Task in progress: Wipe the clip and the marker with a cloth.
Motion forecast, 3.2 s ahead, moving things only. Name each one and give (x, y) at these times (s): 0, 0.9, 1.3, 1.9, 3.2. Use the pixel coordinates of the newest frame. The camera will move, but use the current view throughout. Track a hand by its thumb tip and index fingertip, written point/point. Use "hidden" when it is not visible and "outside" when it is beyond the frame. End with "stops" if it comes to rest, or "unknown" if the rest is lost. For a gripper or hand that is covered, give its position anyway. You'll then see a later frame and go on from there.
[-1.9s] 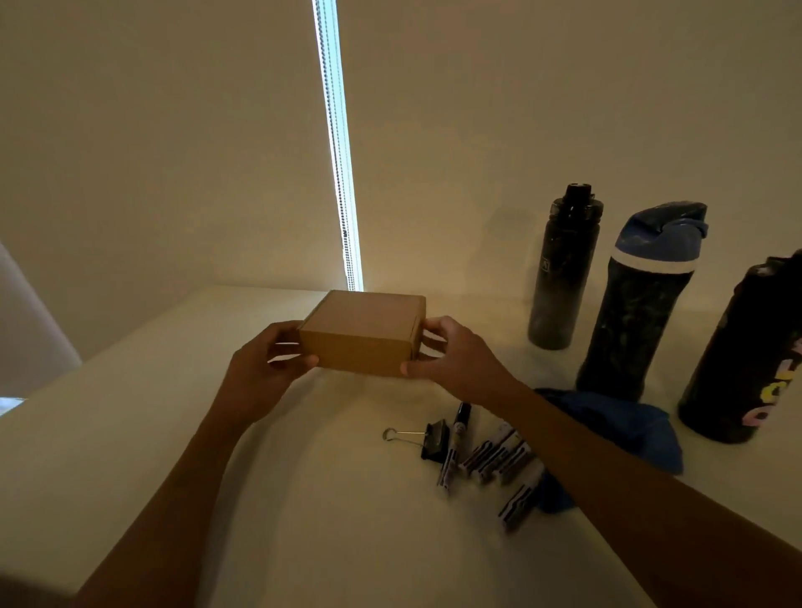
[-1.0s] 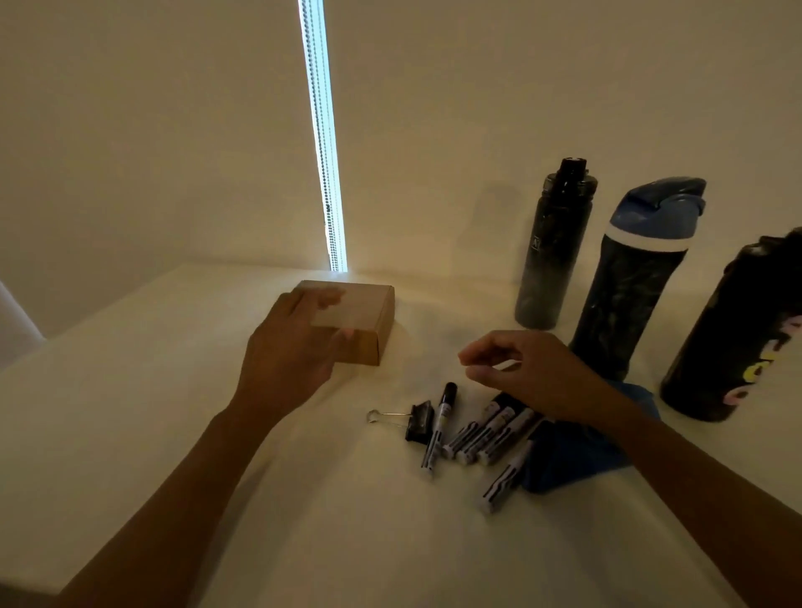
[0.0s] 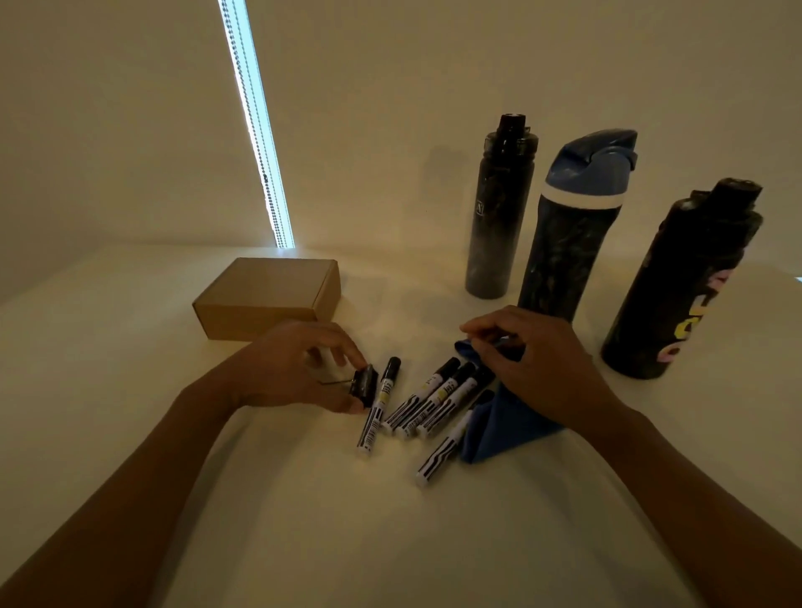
black binder clip: (362, 385) (458, 324) (460, 325) (426, 310) (439, 305)
blue cloth: (504, 420) (504, 420) (504, 420) (508, 413) (514, 391)
left hand: (358, 408)/(363, 367) (448, 351)/(443, 290) (417, 319)/(422, 310) (387, 300)/(389, 297) (398, 299)/(401, 301)
right hand: (478, 337)/(466, 325) (473, 334)/(476, 305) (476, 333)/(480, 307) (489, 372)/(509, 358) (486, 328)/(511, 291)

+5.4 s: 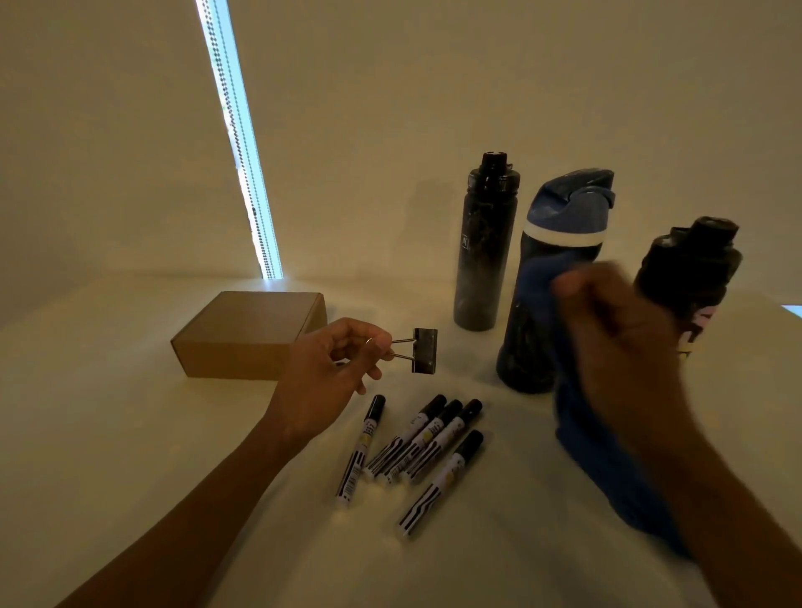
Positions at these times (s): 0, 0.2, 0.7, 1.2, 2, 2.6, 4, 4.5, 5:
black binder clip: (422, 351) (422, 347) (422, 345) (425, 346) (420, 339) (430, 345) (394, 339) (399, 330) (420, 346)
blue cloth: (589, 432) (627, 453) (626, 458) (623, 459) (618, 457) stops
left hand: (383, 339)/(385, 338) (381, 337)/(384, 336) (381, 336)/(383, 337) (382, 337)/(385, 335) (384, 336)/(391, 330) (397, 351)/(407, 348) (368, 336)/(372, 345) (375, 335)/(380, 341) (387, 344)/(396, 345)
right hand: (591, 271)/(613, 271) (473, 363)/(462, 342) (501, 337)/(507, 314) (479, 360)/(467, 329) (443, 366)/(458, 335) (403, 420)/(376, 420) (442, 433)/(407, 371) (438, 397)/(422, 352) (440, 355)/(429, 318)

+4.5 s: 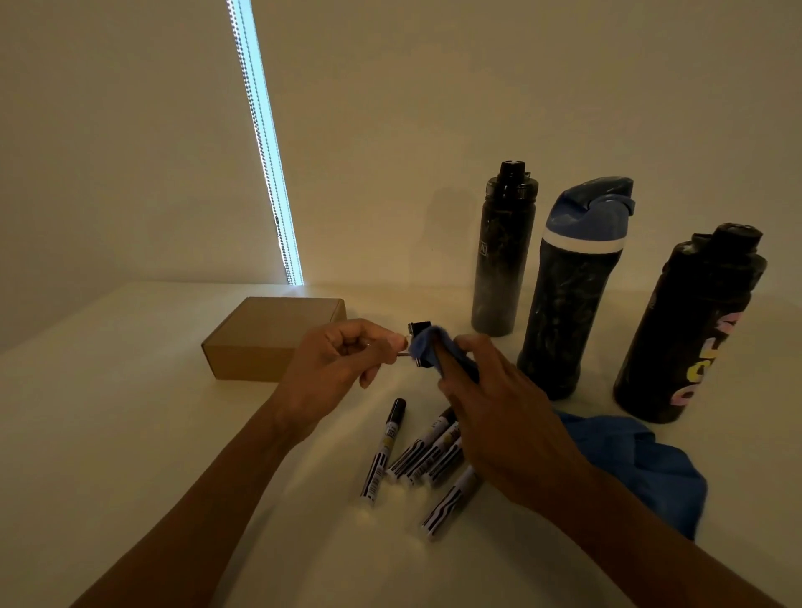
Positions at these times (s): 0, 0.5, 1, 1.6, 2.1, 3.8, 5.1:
black binder clip: (417, 336) (438, 351) (422, 339) (440, 355) (444, 356) (430, 336) (445, 362)
left hand: (394, 341)/(399, 346) (406, 350)/(414, 350) (395, 342)/(400, 341) (415, 355)/(418, 350) (414, 359)/(419, 374) (400, 360)/(401, 350) (415, 361)/(418, 352)
right hand: (456, 401)/(439, 357) (458, 360)/(447, 324) (461, 371)/(448, 359) (457, 360)/(463, 346) (462, 358)/(465, 339) (469, 426)/(430, 366) (440, 382)/(452, 333)

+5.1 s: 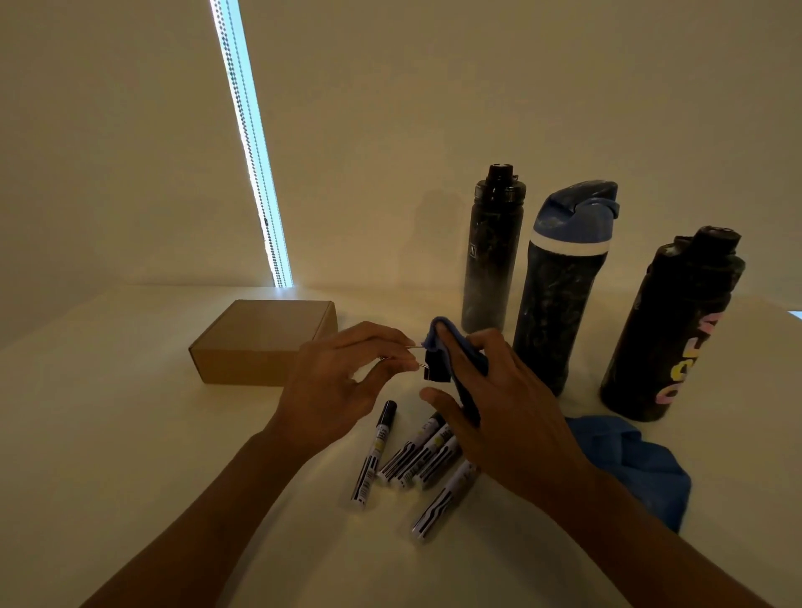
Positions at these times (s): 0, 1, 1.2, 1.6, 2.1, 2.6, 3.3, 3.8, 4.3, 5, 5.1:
black binder clip: (435, 364) (447, 351) (440, 352) (414, 348) (410, 350) (412, 346) (441, 361) (438, 363) (354, 355) (344, 352) (344, 352)
blue cloth: (625, 461) (627, 459) (627, 459) (628, 460) (626, 461) (628, 461) (548, 463) (547, 465) (553, 467) (543, 464) (541, 465)
left hand: (405, 362)/(408, 354) (414, 361)/(418, 334) (401, 364)/(411, 338) (385, 348)/(384, 332) (393, 350)/(394, 334) (385, 340)/(379, 318) (402, 355)/(400, 332) (401, 355)/(393, 333) (344, 339)/(343, 330) (406, 425)/(367, 425) (397, 428)/(362, 427)
right hand: (431, 383)/(443, 334) (451, 369)/(459, 327) (464, 357)/(468, 320) (450, 389)/(433, 351) (432, 428)/(428, 358) (445, 378)/(437, 349) (458, 358)/(443, 352) (460, 362)/(458, 357) (469, 366)/(468, 362) (480, 360)/(478, 359) (480, 360)/(480, 359)

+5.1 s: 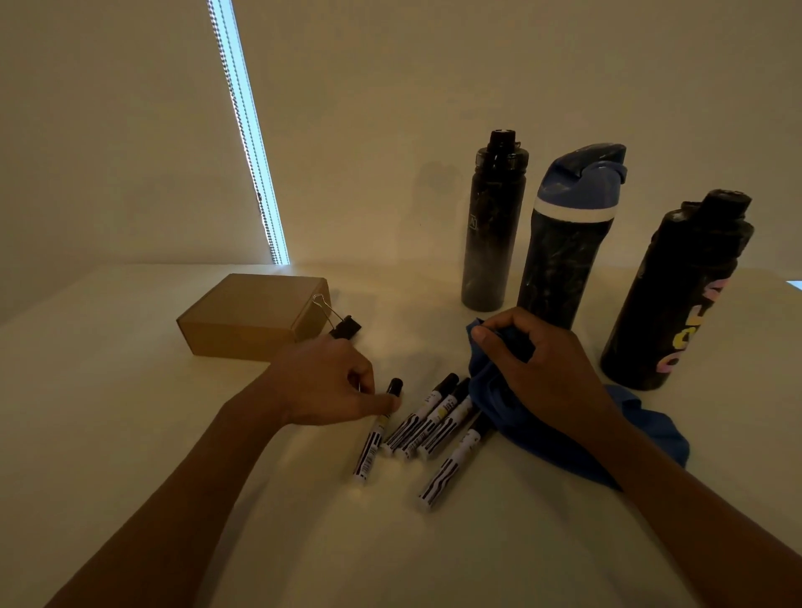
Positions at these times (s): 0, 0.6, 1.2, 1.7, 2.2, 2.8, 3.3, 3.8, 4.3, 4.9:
blue cloth: (544, 432) (547, 431) (531, 432) (538, 427) (537, 423) (533, 420) (535, 423) (530, 423) (533, 424) (543, 424)
white marker with black cap: (378, 427) (377, 395) (428, 337) (435, 348) (441, 358) (429, 356) (443, 341) (443, 349) (448, 367) (451, 352)
left hand: (400, 400)/(365, 400) (386, 398)/(366, 390) (425, 338)/(426, 338) (431, 350)/(433, 345) (437, 361)/(441, 355) (440, 358)/(442, 349) (439, 348)/(439, 337) (444, 358)/(443, 339) (440, 361)/(446, 355) (438, 363)/(443, 355)
right hand: (483, 332)/(483, 331) (488, 326)/(498, 327) (488, 332)/(473, 313) (482, 327)/(478, 312) (467, 356)/(488, 321) (464, 350)/(496, 309) (492, 316)/(503, 302) (484, 326)/(487, 317) (486, 328)/(487, 319) (494, 326)/(500, 310)

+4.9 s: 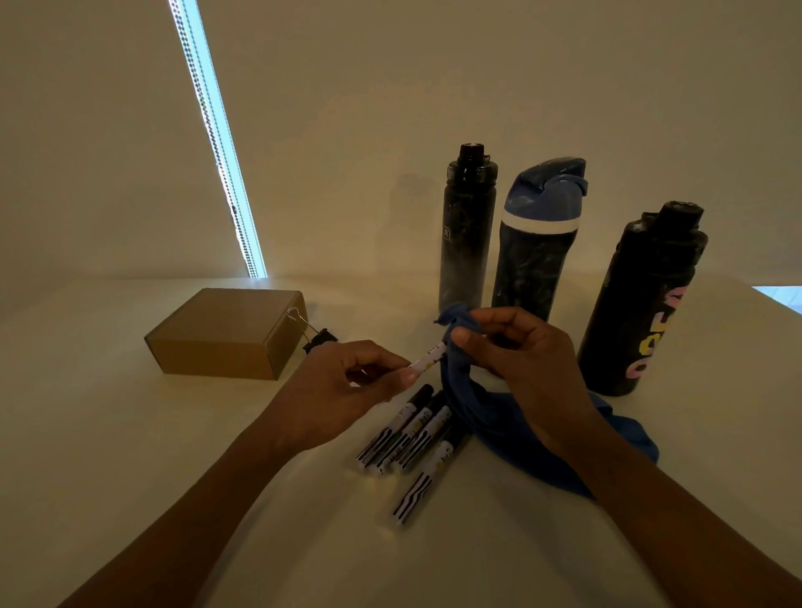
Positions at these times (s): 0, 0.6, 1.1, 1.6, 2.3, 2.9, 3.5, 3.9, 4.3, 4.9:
blue cloth: (514, 434) (515, 434) (511, 431) (512, 433) (513, 432) (509, 432) (503, 428) (511, 430) (505, 422) (497, 424)
white marker with black cap: (420, 365) (419, 361) (412, 357) (419, 360) (419, 361) (413, 348) (416, 339) (446, 341) (443, 336) (475, 341)
left hand: (408, 375)/(415, 367) (412, 373)/(413, 361) (409, 370)/(407, 357) (414, 376)/(415, 359) (414, 375)/(410, 355) (407, 364)/(398, 347) (412, 361)/(401, 340) (424, 384)/(416, 358) (456, 396)/(453, 344) (420, 369)/(435, 365)
right hand: (464, 336)/(470, 321) (479, 326)/(478, 316) (462, 340)/(472, 319) (466, 332)/(464, 324) (467, 330)/(467, 326) (470, 320)/(472, 303) (467, 321)/(459, 306) (480, 310)/(472, 310) (470, 297)/(456, 305) (481, 298)/(462, 306)

